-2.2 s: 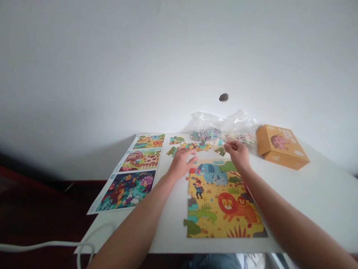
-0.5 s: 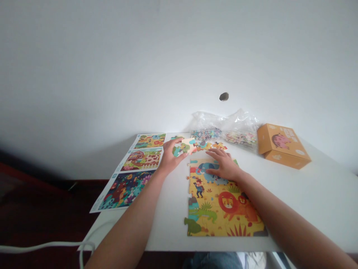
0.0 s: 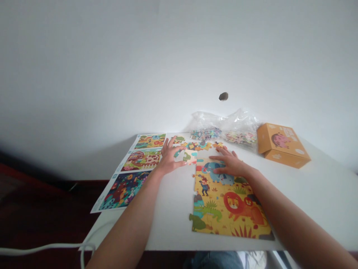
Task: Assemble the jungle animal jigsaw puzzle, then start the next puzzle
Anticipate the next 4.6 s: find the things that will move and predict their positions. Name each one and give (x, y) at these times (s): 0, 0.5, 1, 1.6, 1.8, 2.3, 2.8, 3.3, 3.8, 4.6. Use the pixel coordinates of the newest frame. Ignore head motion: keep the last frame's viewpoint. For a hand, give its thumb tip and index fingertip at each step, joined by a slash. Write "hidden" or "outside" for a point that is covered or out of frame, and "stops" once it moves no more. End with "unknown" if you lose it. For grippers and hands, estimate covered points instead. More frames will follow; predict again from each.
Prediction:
cream and green puzzle piece: (189, 156) (189, 161) (190, 163) stops
left hand: (185, 163)/(185, 150) (185, 168)/(186, 156) (188, 170)/(192, 162) (190, 170)/(193, 164) (191, 170)/(193, 164) (190, 169)/(193, 164) (192, 171)/(195, 165) (191, 164)/(194, 164) (190, 161)/(194, 164) (184, 160)/(192, 164)
right hand: (213, 172)/(210, 158) (213, 171)/(210, 158) (213, 171)/(210, 158) (203, 186)/(193, 166) (203, 184)/(192, 165) (209, 191)/(195, 169) (213, 191)/(201, 173) (212, 190)/(202, 173) (212, 185)/(202, 173) (212, 168)/(207, 169)

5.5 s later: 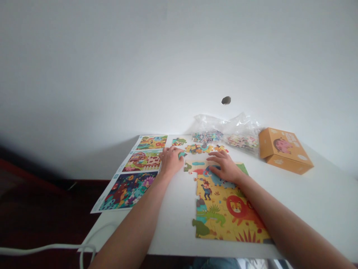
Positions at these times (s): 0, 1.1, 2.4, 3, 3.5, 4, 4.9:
green and teal puzzle piece: (181, 155) (185, 155) (182, 154) (187, 152) (190, 148) (193, 150) (194, 150)
puzzle piece with green treetop: (179, 141) (184, 144) (187, 140) stops
left hand: (182, 157)/(184, 153) (188, 156)/(189, 148) (184, 153)/(184, 151) (190, 156)/(189, 157) (197, 161)/(196, 154) (199, 163)/(200, 157) (194, 159)/(193, 150)
right hand: (211, 167)/(207, 161) (210, 169)/(207, 164) (208, 163)/(209, 155) (207, 165)/(207, 156) (208, 164)/(209, 152) (206, 168)/(204, 157) (217, 156)/(223, 153)

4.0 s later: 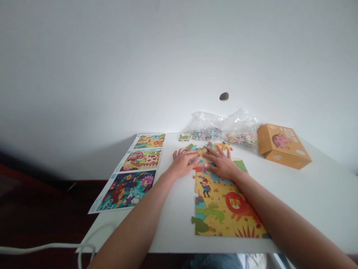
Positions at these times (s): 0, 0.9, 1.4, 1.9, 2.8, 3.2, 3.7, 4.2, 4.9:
green and teal puzzle piece: (191, 148) (193, 148) (180, 146) stops
orange patterned puzzle piece: (224, 148) (222, 147) (220, 148) (218, 150) (223, 151) (204, 155) (202, 154) (203, 156) (213, 165)
left hand: (197, 161)/(199, 155) (193, 157)/(191, 148) (195, 160)/(197, 155) (194, 158)/(194, 154) (194, 160)/(194, 152) (200, 165)/(199, 146) (196, 162)/(195, 148) (198, 165)/(196, 149) (193, 166)/(195, 164)
right hand: (205, 165)/(203, 154) (216, 154)/(221, 150) (211, 159)/(211, 154) (217, 153)/(220, 151) (222, 153)/(227, 148) (207, 161)/(206, 147) (208, 166)/(211, 145) (208, 164)/(207, 149) (219, 174)/(219, 163)

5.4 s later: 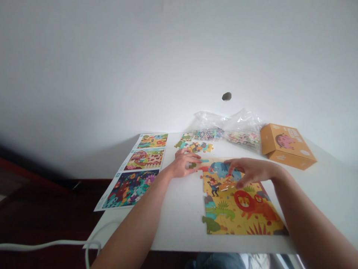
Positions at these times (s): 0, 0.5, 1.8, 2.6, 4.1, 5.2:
partly assembled jungle puzzle: (239, 194) (246, 188) stops
orange patterned puzzle piece: (229, 182) (233, 177) (203, 174) stops
right hand: (236, 189)/(228, 177) (238, 179)/(233, 168) (210, 183)/(209, 167) (210, 183)/(209, 167) (211, 176)/(207, 166) (220, 174)/(209, 167)

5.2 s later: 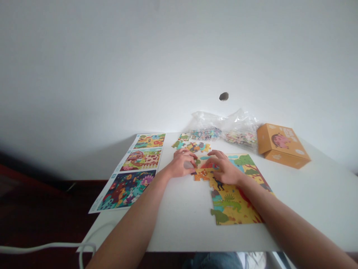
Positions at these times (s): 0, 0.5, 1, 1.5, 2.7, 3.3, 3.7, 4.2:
left hand: (195, 171)/(195, 169) (195, 170)/(195, 169) (195, 171)/(195, 169) (188, 157)/(191, 150) (188, 157)/(190, 151) (189, 156)/(187, 153) stops
right hand: (217, 174)/(206, 167) (217, 174)/(206, 168) (214, 175)/(205, 172) (218, 181)/(207, 167) (223, 188)/(207, 167) stops

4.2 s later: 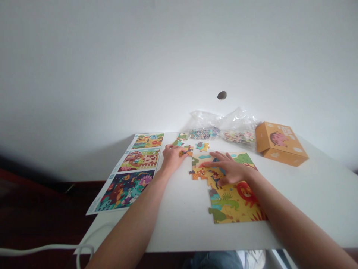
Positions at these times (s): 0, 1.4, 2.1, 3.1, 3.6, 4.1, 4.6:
yellow, brown and blue puzzle piece: (186, 151) (195, 152) (203, 153) stops
left hand: (186, 154)/(186, 152) (190, 153)/(191, 149) (200, 164)/(201, 148) (196, 162)/(198, 146) stops
right hand: (221, 186)/(205, 166) (207, 165)/(205, 155) (206, 163)/(207, 150) stops

